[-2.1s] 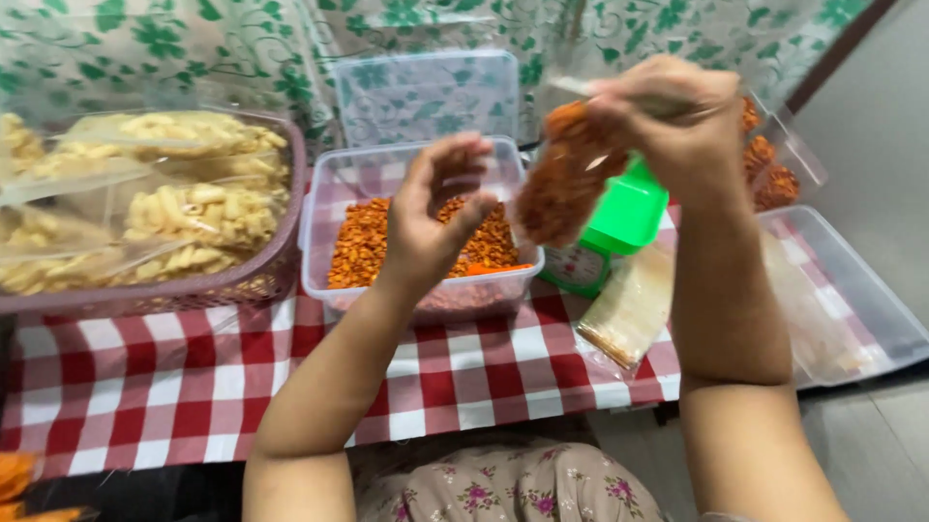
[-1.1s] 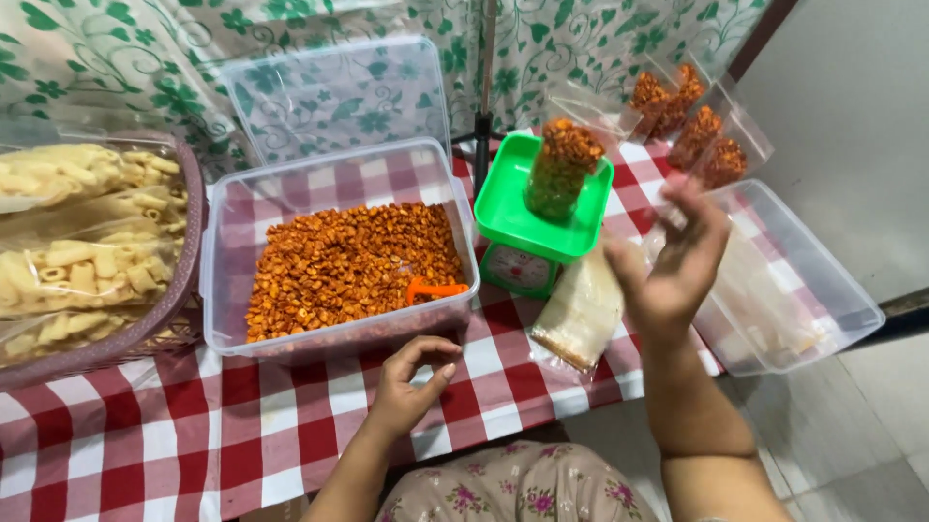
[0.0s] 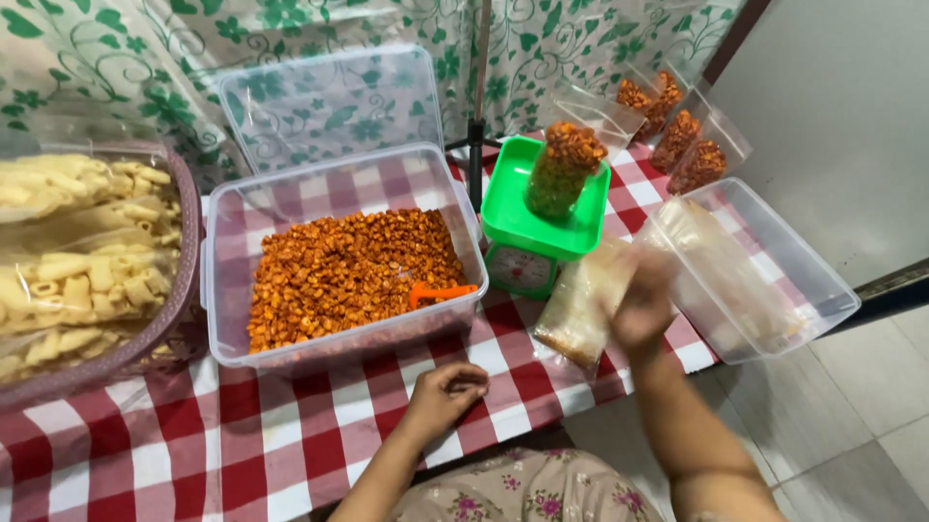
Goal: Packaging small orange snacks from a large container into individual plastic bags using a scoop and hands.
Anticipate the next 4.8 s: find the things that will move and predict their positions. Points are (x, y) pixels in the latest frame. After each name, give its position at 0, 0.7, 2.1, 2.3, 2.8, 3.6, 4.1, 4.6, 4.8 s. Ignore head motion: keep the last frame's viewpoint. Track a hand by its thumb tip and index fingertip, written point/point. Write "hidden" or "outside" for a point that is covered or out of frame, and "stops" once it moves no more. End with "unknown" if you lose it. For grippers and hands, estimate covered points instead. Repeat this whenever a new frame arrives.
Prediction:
clear bag of orange snacks: (563, 167) (561, 150) (422, 242) (421, 242) (424, 233) (415, 235) (366, 258) (511, 178) (548, 162)
left hand: (482, 393)/(485, 379) (480, 395)/(479, 380) (477, 397)/(478, 380) (474, 396)/(477, 380) (474, 397)/(476, 384) (396, 384)/(389, 369) (342, 266)/(294, 194) (315, 354)/(272, 286) (368, 418)/(363, 380)
right hand: (598, 288)/(625, 263) (587, 107)/(593, 69) (381, 258)/(379, 234) (355, 257)/(373, 228) (349, 219)/(359, 208) (402, 196)/(396, 156) (325, 228)/(336, 177) (528, 126)/(548, 84) (552, 108)/(567, 78)

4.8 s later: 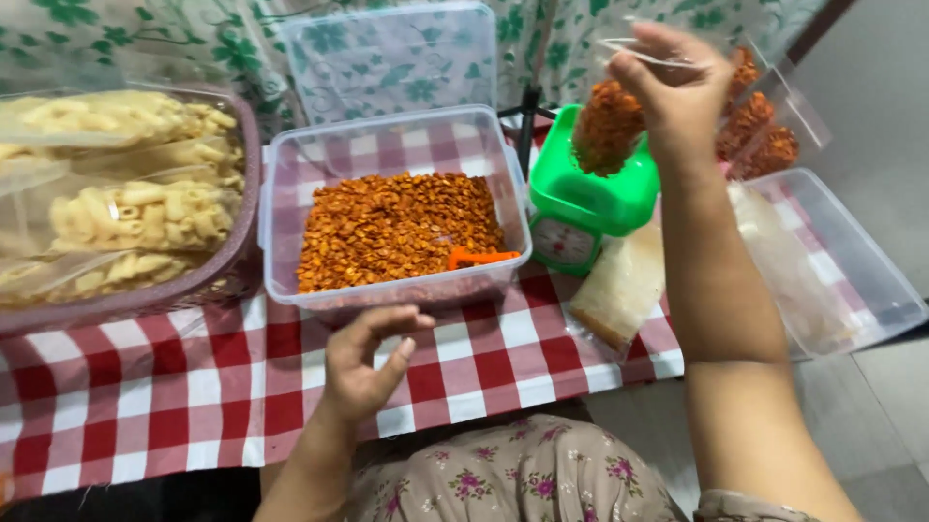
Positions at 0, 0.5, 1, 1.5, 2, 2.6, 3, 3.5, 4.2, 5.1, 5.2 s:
clear bag of orange snacks: (608, 122) (607, 141) (607, 141) (603, 149) (493, 355) (448, 379) stops
left hand: (414, 348)/(413, 312) (460, 358)/(463, 331) (467, 366)/(472, 364) (446, 381)/(438, 375) (425, 393)/(422, 354) (435, 376)/(432, 368) (439, 379)/(433, 370) (437, 375)/(433, 373) (438, 377)/(436, 374) (443, 370)/(443, 365) (446, 368)/(446, 362)
right hand: (619, 66)/(639, 35) (668, 134)/(746, 74) (505, 344)/(505, 342) (633, 132)/(688, 77) (515, 329)/(514, 318) (446, 375)/(447, 364) (452, 370)/(451, 343) (451, 372)/(455, 345) (448, 380)/(457, 362) (460, 379)/(455, 359) (465, 379)/(455, 362)

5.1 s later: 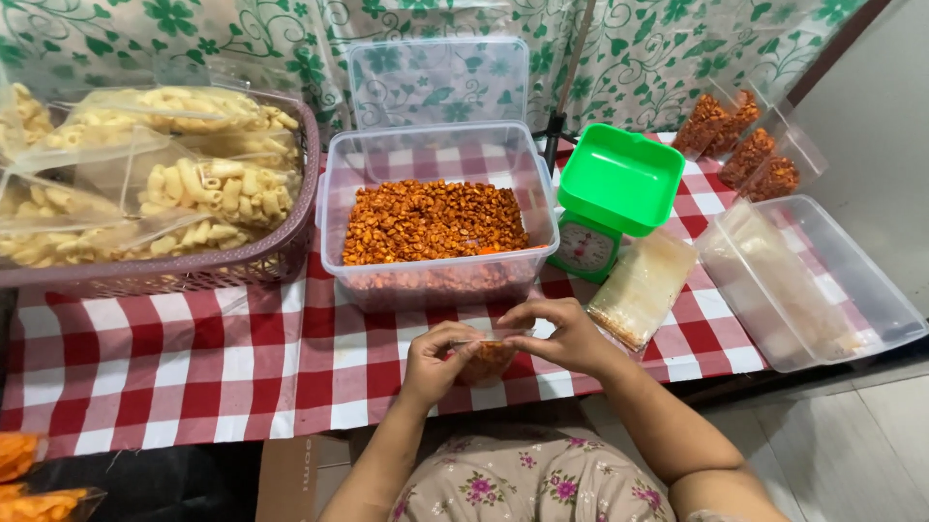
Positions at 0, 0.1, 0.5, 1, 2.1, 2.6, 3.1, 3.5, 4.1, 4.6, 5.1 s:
clear bag of orange snacks: (486, 358) (489, 357) (729, 303) (737, 132) (718, 146) stops
empty clear plastic bag: hidden hidden hidden hidden (642, 274) (662, 280) (504, 342) (478, 345) (463, 326) (444, 322) (445, 330)
left hand: (482, 345)/(482, 341) (485, 343)/(484, 338) (477, 337)/(481, 329) (487, 347)/(489, 336) (606, 333)/(614, 317) (593, 345)/(599, 316) (551, 360)/(494, 289) (519, 372)/(476, 308) (502, 336)/(469, 293) (491, 326)/(460, 284) (492, 330)/(475, 290)
right hand: (503, 344)/(500, 325) (509, 342)/(500, 326) (794, 247)/(774, 235) (778, 108)/(781, 103) (639, 296)/(643, 261) (684, 306)/(685, 291) (507, 359)/(516, 331) (477, 358)/(482, 322) (484, 323)/(485, 300) (503, 313)/(476, 308) (476, 348)/(472, 319)

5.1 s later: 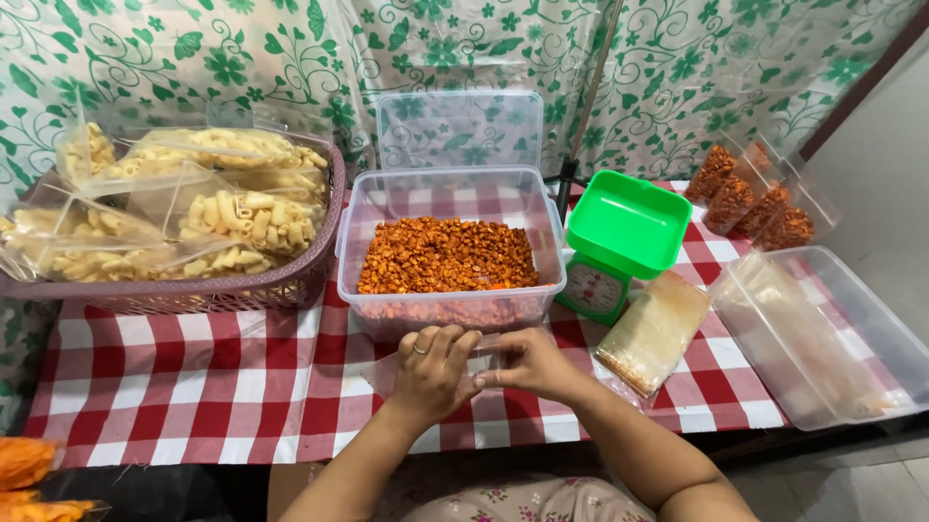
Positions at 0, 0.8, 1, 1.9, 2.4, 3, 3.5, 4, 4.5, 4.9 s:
empty clear plastic bag: (447, 368) (456, 370) (457, 369) (460, 370) (470, 364) (463, 368) (460, 348) (452, 361) stops
left hand: (492, 371)/(478, 331) (476, 384)/(471, 340) (479, 385)/(471, 339) (484, 382)/(472, 337) (453, 380)/(446, 336) (453, 408)/(380, 348) (410, 386)/(390, 348) (400, 383)/(386, 362) (405, 375)/(391, 373) (393, 364)/(379, 361)
right hand: (478, 389)/(476, 360) (493, 393)/(481, 357) (493, 392)/(476, 353) (486, 393)/(478, 359) (506, 387)/(497, 342) (511, 392)/(502, 347) (497, 379)/(494, 330) (490, 387)/(485, 338) (487, 386)/(479, 339) (484, 386)/(478, 337)

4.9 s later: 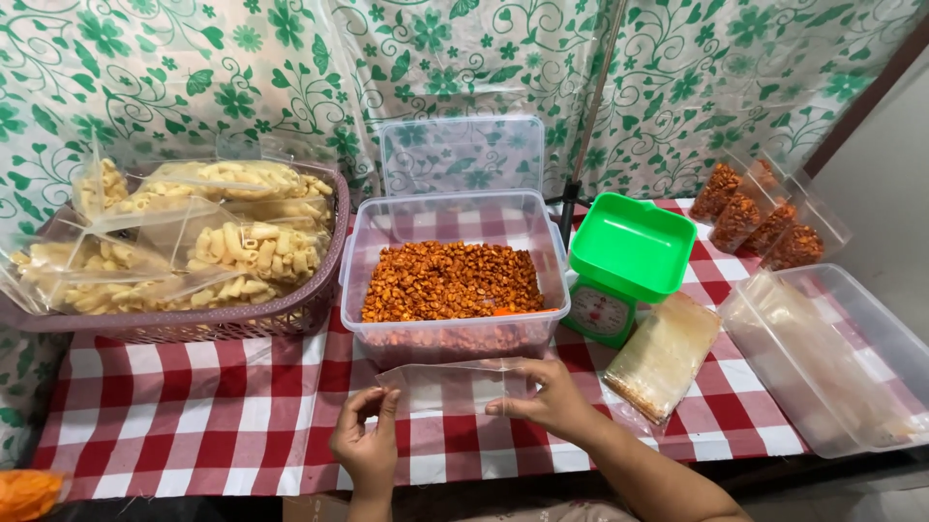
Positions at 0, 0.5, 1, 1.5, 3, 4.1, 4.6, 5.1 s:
left hand: (397, 396)/(382, 392) (391, 398)/(377, 384) (389, 401)/(374, 389) (391, 406)/(377, 387) (403, 402)/(399, 414) (384, 402)/(380, 408) (397, 414)/(384, 394) (405, 414)/(397, 418)

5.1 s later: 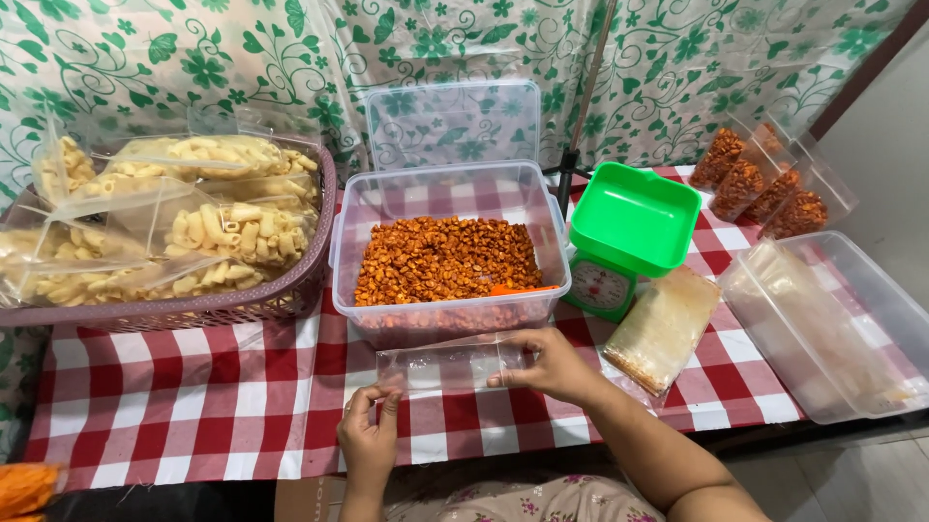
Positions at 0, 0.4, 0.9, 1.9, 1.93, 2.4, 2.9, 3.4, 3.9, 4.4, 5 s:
empty clear plastic bag: (450, 365) (452, 363) (453, 373) (440, 373) (441, 374) (444, 371) (444, 373) (441, 379) stops
left hand: (400, 394)/(391, 398) (398, 392)/(393, 399) (385, 391)/(375, 367) (375, 379)/(373, 383) (375, 379)/(373, 383) (372, 377)/(372, 383) (371, 383)/(375, 387) (368, 394)/(372, 387) stops
right hand: (494, 387)/(493, 348) (494, 387)/(499, 351) (495, 400)/(486, 353) (481, 397)/(474, 352) (482, 396)/(476, 354) (484, 396)/(475, 349) (487, 398)/(477, 351) (485, 403)/(480, 365) (482, 407)/(477, 370) (482, 407)/(473, 365) (482, 406)/(472, 363)

